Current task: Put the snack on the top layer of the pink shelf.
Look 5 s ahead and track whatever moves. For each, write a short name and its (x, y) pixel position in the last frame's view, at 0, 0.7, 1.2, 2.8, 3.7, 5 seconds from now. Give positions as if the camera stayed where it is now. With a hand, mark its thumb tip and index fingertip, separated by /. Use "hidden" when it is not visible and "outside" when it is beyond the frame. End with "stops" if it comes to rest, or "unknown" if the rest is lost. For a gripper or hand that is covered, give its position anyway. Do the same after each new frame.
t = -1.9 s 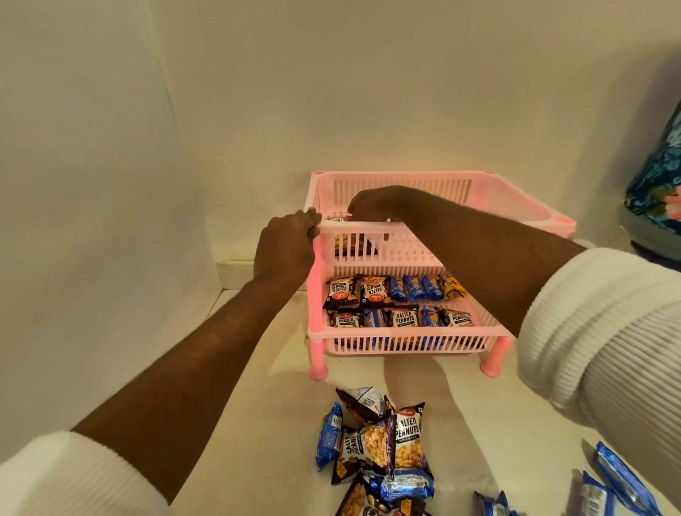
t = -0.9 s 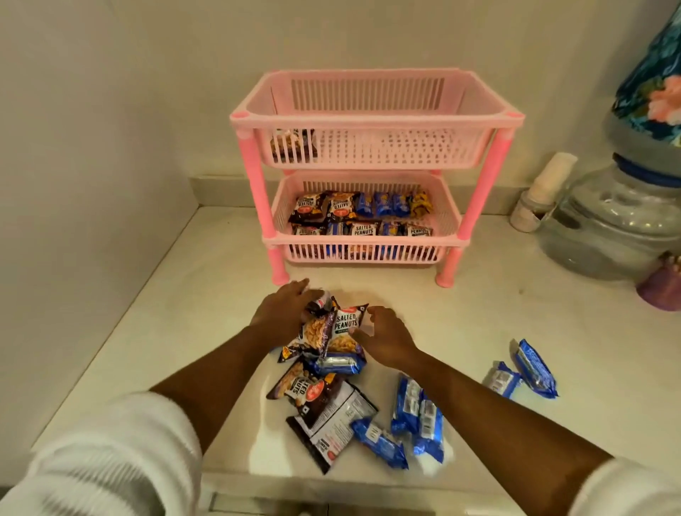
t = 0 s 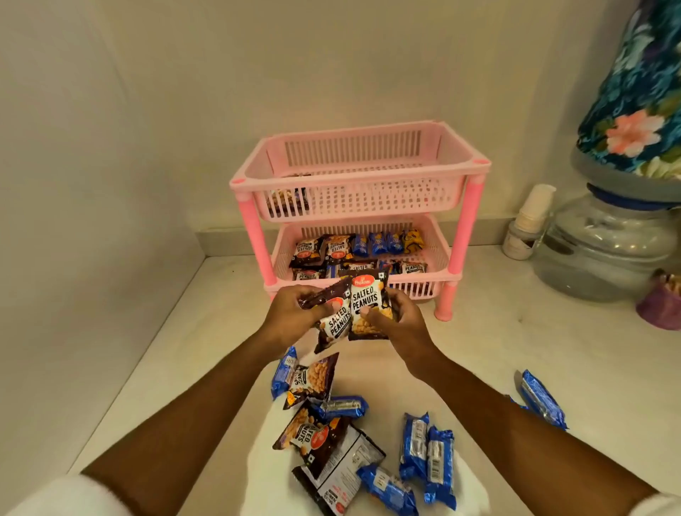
salted peanuts packet: (331, 314) (295, 218) (300, 122) (327, 196) stops
salted peanuts packet: (368, 304) (345, 214) (351, 104) (367, 192) stops
blue biscuit pack: (414, 445) (414, 445) hidden hidden (418, 463) (425, 330)
blue biscuit pack: (543, 399) (543, 399) (543, 399) (543, 399) (529, 391) (498, 300)
left hand: (342, 304)/(335, 298) (317, 227)/(305, 201) (306, 123)/(294, 61) (323, 153)/(329, 143) (445, 417)/(435, 398) (410, 313)/(429, 315)
right hand: (361, 311)/(372, 295) (329, 217)/(348, 206) (346, 104)/(355, 109) (371, 153)/(378, 144) (503, 408)/(522, 384) (490, 308)/(497, 305)

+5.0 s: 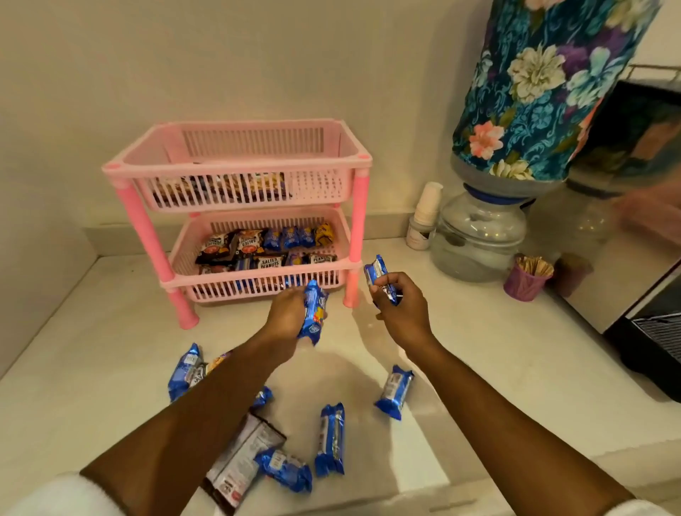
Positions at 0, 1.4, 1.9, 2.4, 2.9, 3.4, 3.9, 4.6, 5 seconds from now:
salted peanuts packet: (213, 365) (213, 365) (213, 365) (213, 365) (213, 365) (213, 365) (228, 368) (233, 355) (265, 335)
blue biscuit pack: (313, 312) (307, 155) (303, 170) (299, 183) stops
blue biscuit pack: (382, 281) (331, 158) (330, 171) (328, 182) stops
blue biscuit pack: (395, 392) (395, 392) (395, 392) (395, 392) (395, 392) (395, 392) (395, 382) (393, 386) (370, 361)
left hand: (303, 297)/(320, 298) (308, 154)/(317, 131) unknown
right hand: (372, 287)/(378, 284) (322, 162)/(326, 152) unknown

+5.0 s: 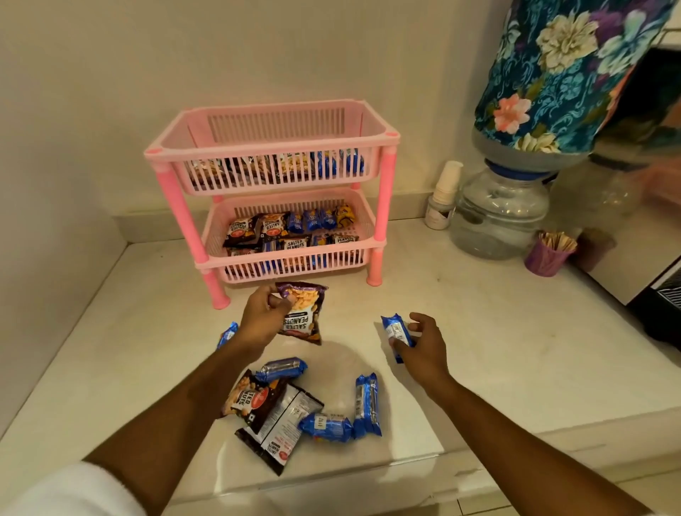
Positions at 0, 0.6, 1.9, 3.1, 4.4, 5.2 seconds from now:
salted peanuts packet: (300, 311) (326, 249) (307, 107) (321, 143) (305, 134) (305, 134)
salted peanuts packet: (251, 397) (251, 397) (251, 397) (251, 397) (251, 397) (266, 392)
blue biscuit pack: (398, 335) (368, 239) (347, 90) (340, 136) stops
left hand: (291, 296)/(290, 291) (307, 217)/(324, 222) (303, 98)/(299, 98) (319, 141)/(319, 127) (298, 248)/(306, 222) (279, 384)/(263, 386)
right hand: (392, 341)/(411, 317) (361, 221)/(352, 228) (335, 91)/(339, 92) (333, 141)/(342, 131) (326, 212)/(325, 202) (353, 400)/(373, 372)

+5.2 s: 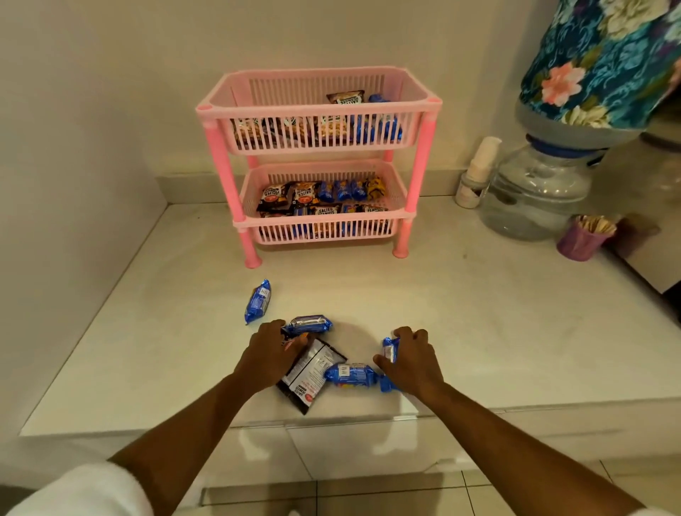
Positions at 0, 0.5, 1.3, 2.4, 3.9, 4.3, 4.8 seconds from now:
salted peanuts packet: (295, 343) (282, 338) (294, 275) (319, 223) (292, 85) (292, 101) (298, 105)
blue biscuit pack: (389, 360) (387, 347) (319, 292) (364, 232) (319, 91) (318, 105) (321, 105)
left hand: (308, 335)/(293, 337) (291, 333)/(279, 320) (312, 284)/(307, 247) (324, 225)/(320, 218) (291, 93)/(290, 75) (289, 113)/(289, 86) (294, 114)/(299, 96)
right hand: (375, 358)/(396, 335) (374, 346)/(400, 324) (321, 263)/(315, 269) (355, 211)/(356, 215) (302, 94)/(323, 93) (314, 96)/(324, 89) (326, 115)/(321, 95)

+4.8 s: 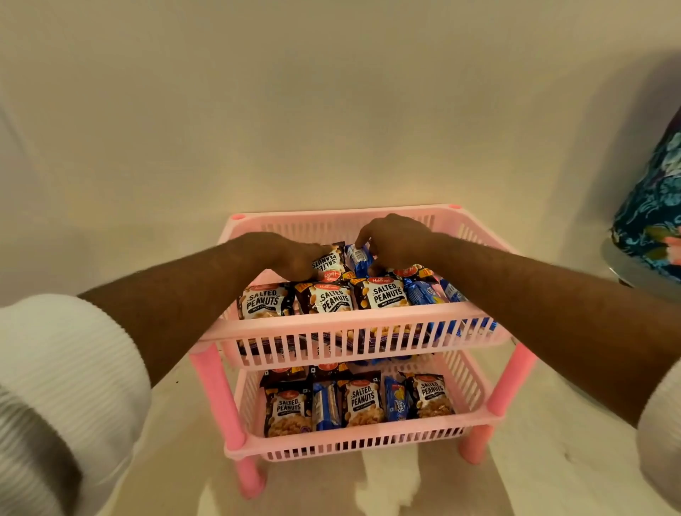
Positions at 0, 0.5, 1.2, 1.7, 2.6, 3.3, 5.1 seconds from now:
blue biscuit pack: outside outside outside outside outside outside (256, 272)
blue biscuit pack: outside outside outside outside outside outside (286, 265)
left hand: (324, 274)/(327, 244) (312, 243)/(324, 221) outside/(321, 476) outside outside outside/(298, 500) (256, 266)/(250, 257)
right hand: (366, 274)/(357, 244) (365, 258)/(369, 247) (389, 451)/(393, 441) outside outside outside/(323, 493) (292, 264)/(298, 258)

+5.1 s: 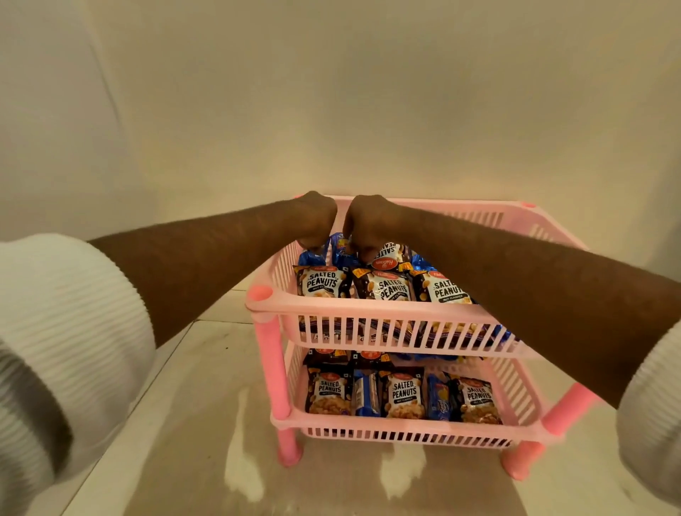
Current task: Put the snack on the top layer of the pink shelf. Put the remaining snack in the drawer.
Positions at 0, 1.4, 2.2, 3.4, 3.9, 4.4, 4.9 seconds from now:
left hand: (314, 247)/(310, 237) (497, 468)/(502, 453) outside outside outside unknown
right hand: (349, 249)/(355, 244) (547, 450)/(537, 426) outside outside unknown

